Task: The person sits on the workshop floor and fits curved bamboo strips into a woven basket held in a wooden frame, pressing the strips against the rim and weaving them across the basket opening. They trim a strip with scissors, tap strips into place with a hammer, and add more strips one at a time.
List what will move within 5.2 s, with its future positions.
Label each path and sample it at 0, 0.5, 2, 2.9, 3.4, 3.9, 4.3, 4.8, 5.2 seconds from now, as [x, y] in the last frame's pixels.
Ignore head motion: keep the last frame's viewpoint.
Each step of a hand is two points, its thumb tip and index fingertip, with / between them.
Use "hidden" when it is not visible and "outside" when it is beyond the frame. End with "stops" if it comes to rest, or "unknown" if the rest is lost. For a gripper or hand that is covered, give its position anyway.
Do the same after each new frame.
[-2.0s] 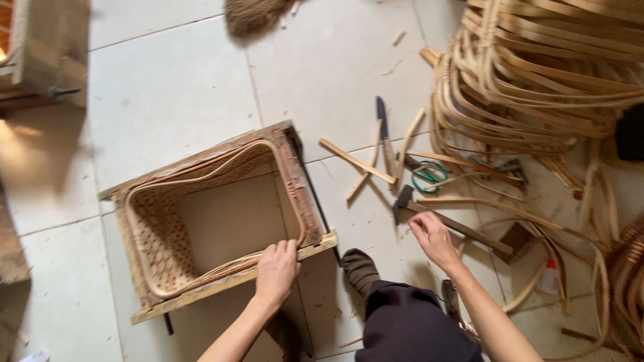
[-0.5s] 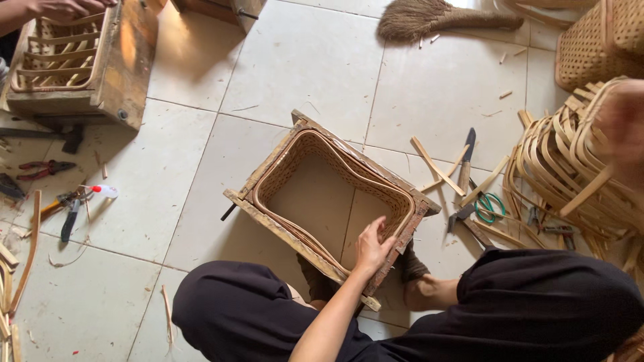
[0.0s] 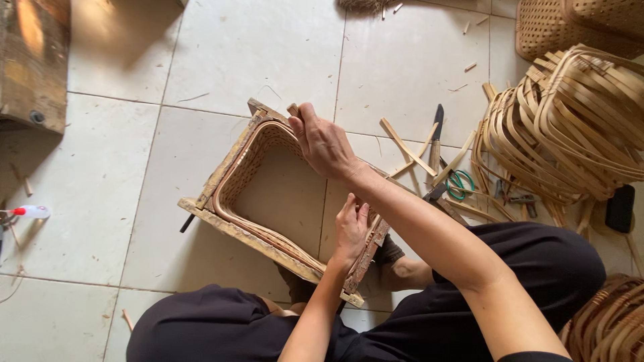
woven basket in wooden frame: [290, 201] [286, 199] [297, 204] [275, 207] [261, 207] [307, 202] [299, 206] stops
long curved bamboo strip: [320, 151] [309, 159] [289, 174] [326, 167] stops
long curved bamboo strip: hidden hidden hidden [487, 198] [488, 206] [359, 90] [302, 179] [297, 179] [291, 186]
left hand: [366, 202]/[367, 194] [363, 205]/[360, 193] [345, 215]/[330, 192] [330, 261]/[326, 252] [308, 275]/[302, 251] [348, 228]/[340, 203] [351, 228]/[348, 212] [352, 229]/[350, 214] [350, 228]/[349, 220]
right hand: [295, 118]/[299, 121] [274, 130]/[288, 133] [270, 163]/[271, 159] [471, 198]/[472, 193] [460, 204]/[460, 203] [355, 104]/[354, 104] [265, 152]/[277, 151] [265, 152]/[278, 154] [261, 161]/[272, 158]

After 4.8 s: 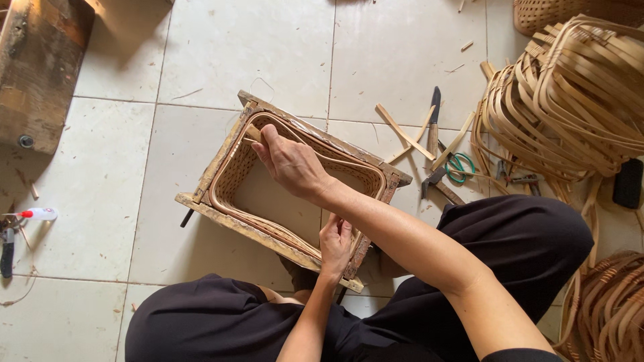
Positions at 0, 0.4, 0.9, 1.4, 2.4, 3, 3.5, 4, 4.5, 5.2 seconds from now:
woven basket in wooden frame: [292, 196] [292, 196] [292, 196] [302, 194] [315, 145] [306, 164] [314, 158] [314, 158] [312, 163] [318, 156]
long curved bamboo strip: [290, 169] [285, 176] [282, 188] [292, 187] [327, 138] stops
wooden-handled hammer: [445, 189] [445, 189] [445, 189] [445, 189] [445, 189] [445, 189] [462, 212] [447, 185] [420, 141] [438, 218]
left hand: [351, 218]/[349, 203] [349, 216]/[348, 209] [340, 217]/[332, 204] [344, 208]/[338, 203] [303, 214]/[292, 186] [326, 241]/[322, 209] [326, 135]/[306, 113] [328, 135]/[307, 115] [329, 133]/[308, 115] [306, 143]/[308, 131]
right hand: [257, 144]/[270, 145] [256, 154]/[267, 150] [260, 174]/[257, 168] [281, 179]/[272, 167] [400, 166]/[391, 145] [423, 174]/[423, 171] [440, 205]/[448, 198] [432, 192]/[432, 192] [404, 158]/[406, 150] [432, 233]/[441, 220]

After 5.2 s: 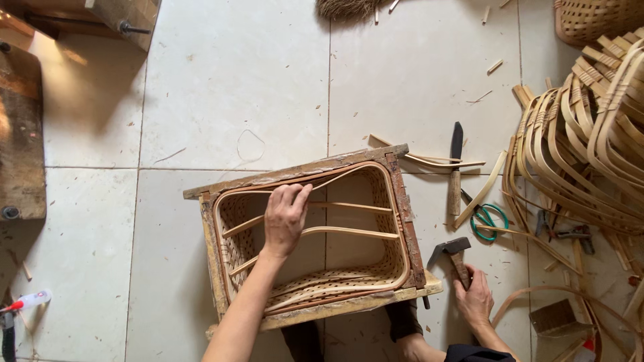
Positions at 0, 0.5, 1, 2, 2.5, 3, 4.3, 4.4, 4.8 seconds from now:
wooden-handled hammer: [463, 275] [472, 292] stops
green-handled scissors: [486, 218] [476, 217] [508, 227] [367, 170] [366, 170] [371, 172] [350, 178] stops
left hand: [304, 199]/[306, 186] [308, 206]/[305, 187] [320, 210]/[313, 189] [324, 212]/[317, 192] [324, 213]/[317, 191] [321, 213]/[317, 190] [327, 222]/[320, 216] stops
right hand: [456, 278]/[467, 263] [473, 223]/[486, 212] [489, 224]/[506, 222] [365, 186]/[363, 157] [364, 186]/[368, 158] [367, 180]/[378, 157] [349, 189]/[350, 164] stops

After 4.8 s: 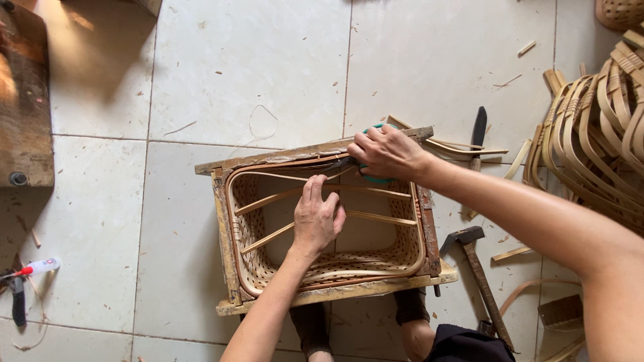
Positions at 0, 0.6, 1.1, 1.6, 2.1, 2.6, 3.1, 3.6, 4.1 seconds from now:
green-handled scissors: [364, 159] [358, 163] [354, 165] [345, 166] [336, 167] [332, 168] [330, 166] [325, 168] [323, 170]
left hand: [340, 207]/[332, 202] [340, 208]/[331, 205] [346, 211]/[335, 204] [348, 209]/[333, 211] [353, 208]/[335, 214] [354, 208]/[335, 213] [356, 207]/[336, 211] [355, 210]/[335, 213] [352, 218]/[333, 221]
right hand: [359, 169]/[361, 147] [350, 160]/[352, 147] [357, 179]/[363, 143] [346, 164]/[347, 150] [342, 173]/[341, 144] [338, 173]/[339, 147] [335, 160]/[335, 150] [326, 159]/[327, 150] [320, 160]/[327, 151]

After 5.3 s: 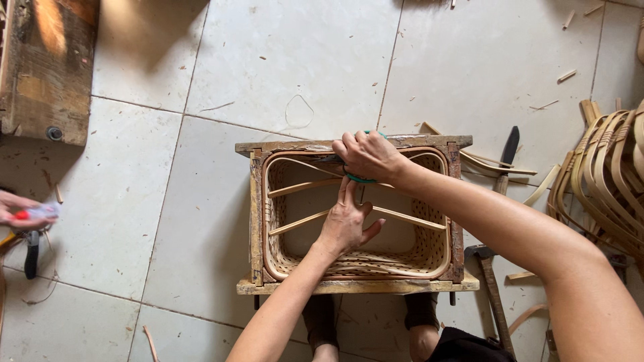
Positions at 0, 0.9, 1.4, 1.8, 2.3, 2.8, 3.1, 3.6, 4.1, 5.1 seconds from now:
short bamboo strip: [481, 164] [481, 164] [481, 164] [479, 159] [598, 128] [429, 221] [420, 220] [418, 223] [417, 224] [411, 223]
green-handled scissors: [354, 161] [496, 135] [463, 210] [469, 215] stops
left hand: [383, 220]/[365, 211] [358, 176]/[358, 167] [346, 279]/[346, 253] [339, 300]/[344, 264] [370, 305]/[371, 270] [373, 306]/[372, 280] [379, 306]/[374, 278] [379, 307]/[372, 278] [384, 230]/[374, 197] [364, 168]/[365, 158]
right hand: [343, 158]/[348, 143] [452, 146]/[457, 140] [451, 205]/[453, 197] [508, 185]/[511, 181] [564, 139]/[554, 135] [410, 155]/[392, 157] [403, 159]/[388, 164] [402, 164]/[395, 171] [398, 169]/[400, 172] [391, 174]/[388, 174]

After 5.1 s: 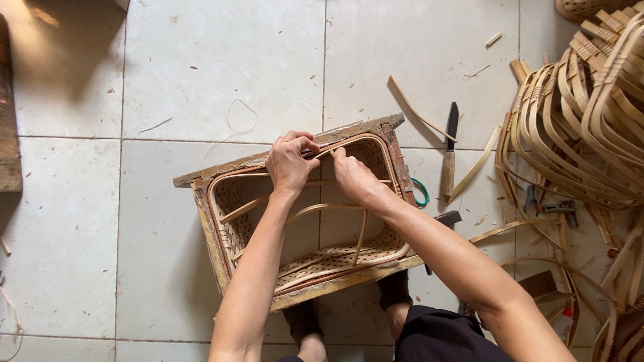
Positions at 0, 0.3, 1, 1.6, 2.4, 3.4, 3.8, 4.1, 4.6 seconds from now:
left hand: [318, 162]/[316, 151] [320, 162]/[317, 151] [322, 162]/[319, 152] [298, 175]/[290, 159] [331, 164]/[307, 145] [313, 165]/[300, 148] [312, 162]/[296, 148] [293, 208]/[285, 195] [324, 302]/[317, 274]
right hand: [346, 163]/[343, 163] [348, 164]/[346, 164] [350, 165]/[347, 164] [310, 172]/[302, 135] [317, 305]/[292, 281] [297, 301]/[286, 287] [292, 304]/[279, 287] [414, 163]/[409, 161] [454, 129]/[460, 124]

